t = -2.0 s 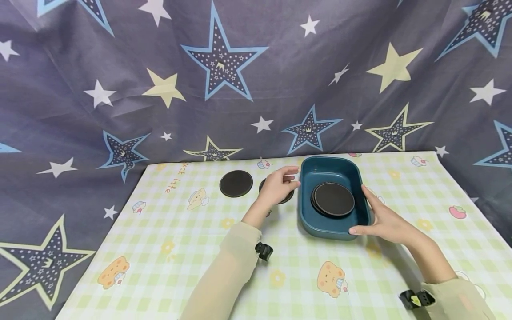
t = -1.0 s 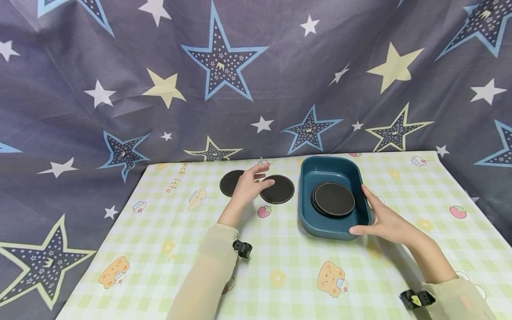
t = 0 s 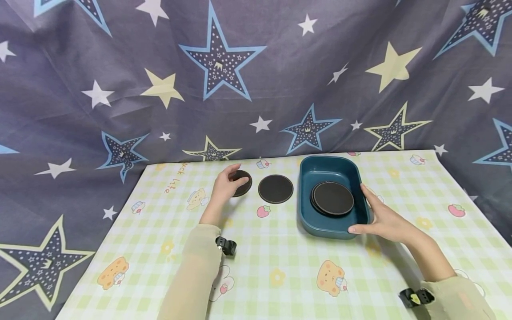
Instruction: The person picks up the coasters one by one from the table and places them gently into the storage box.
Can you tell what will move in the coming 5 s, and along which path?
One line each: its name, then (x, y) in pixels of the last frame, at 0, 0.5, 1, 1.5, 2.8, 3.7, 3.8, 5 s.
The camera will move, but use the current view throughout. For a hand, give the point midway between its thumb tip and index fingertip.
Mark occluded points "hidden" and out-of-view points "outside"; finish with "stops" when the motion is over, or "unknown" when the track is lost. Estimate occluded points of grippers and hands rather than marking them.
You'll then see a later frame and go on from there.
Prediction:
round black coaster: (237, 183) (237, 183) (237, 183) (237, 182) (237, 182) (239, 182) (239, 182) (255, 178)
left hand: (237, 171) (229, 173) (223, 179) (227, 183) (218, 181) (219, 180) (219, 180) (234, 177)

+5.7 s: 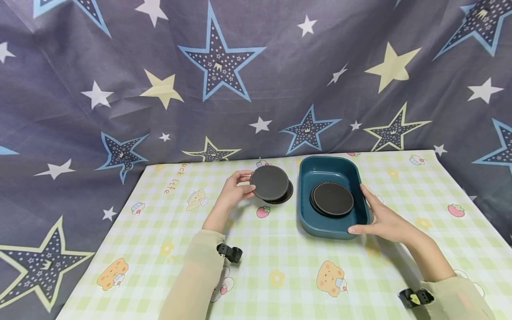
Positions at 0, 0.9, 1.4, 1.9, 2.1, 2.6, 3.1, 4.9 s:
round black coaster: (269, 182) (286, 182) (297, 182) (306, 184) (309, 186) (315, 189) (318, 190) (334, 199)
left hand: (247, 179) (265, 178) (275, 177) (284, 178) (287, 178) (295, 179) (299, 179) (297, 172)

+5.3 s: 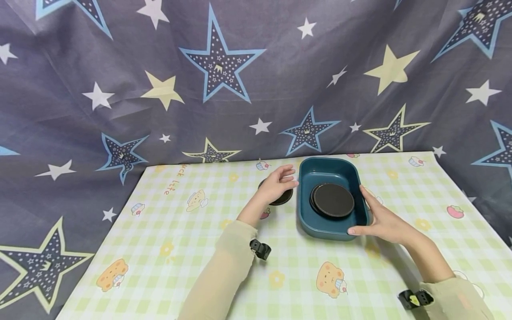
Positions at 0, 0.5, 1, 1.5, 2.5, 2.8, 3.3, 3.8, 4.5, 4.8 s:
left hand: (289, 173) (282, 175) (273, 176) (268, 179) (263, 185) (262, 188) (264, 189) (265, 187) (258, 183) (258, 183)

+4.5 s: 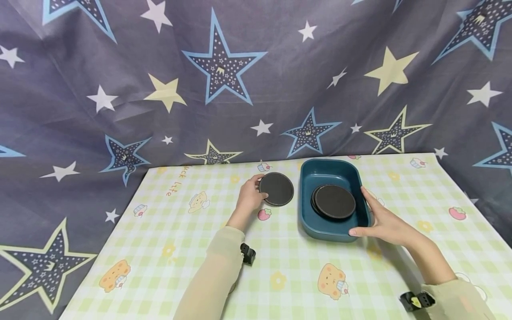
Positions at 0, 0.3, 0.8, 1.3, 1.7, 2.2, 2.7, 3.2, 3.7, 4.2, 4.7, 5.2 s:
round black coaster: (276, 189) (276, 189) (278, 186) (281, 182) (281, 179) (287, 178) (297, 180) (306, 183) (316, 189) (326, 195) (331, 195) (333, 198)
left hand: (259, 184) (259, 184) (260, 181) (263, 177) (263, 175) (269, 174) (278, 175) (288, 177) (298, 180) (308, 182) (312, 181) (317, 177)

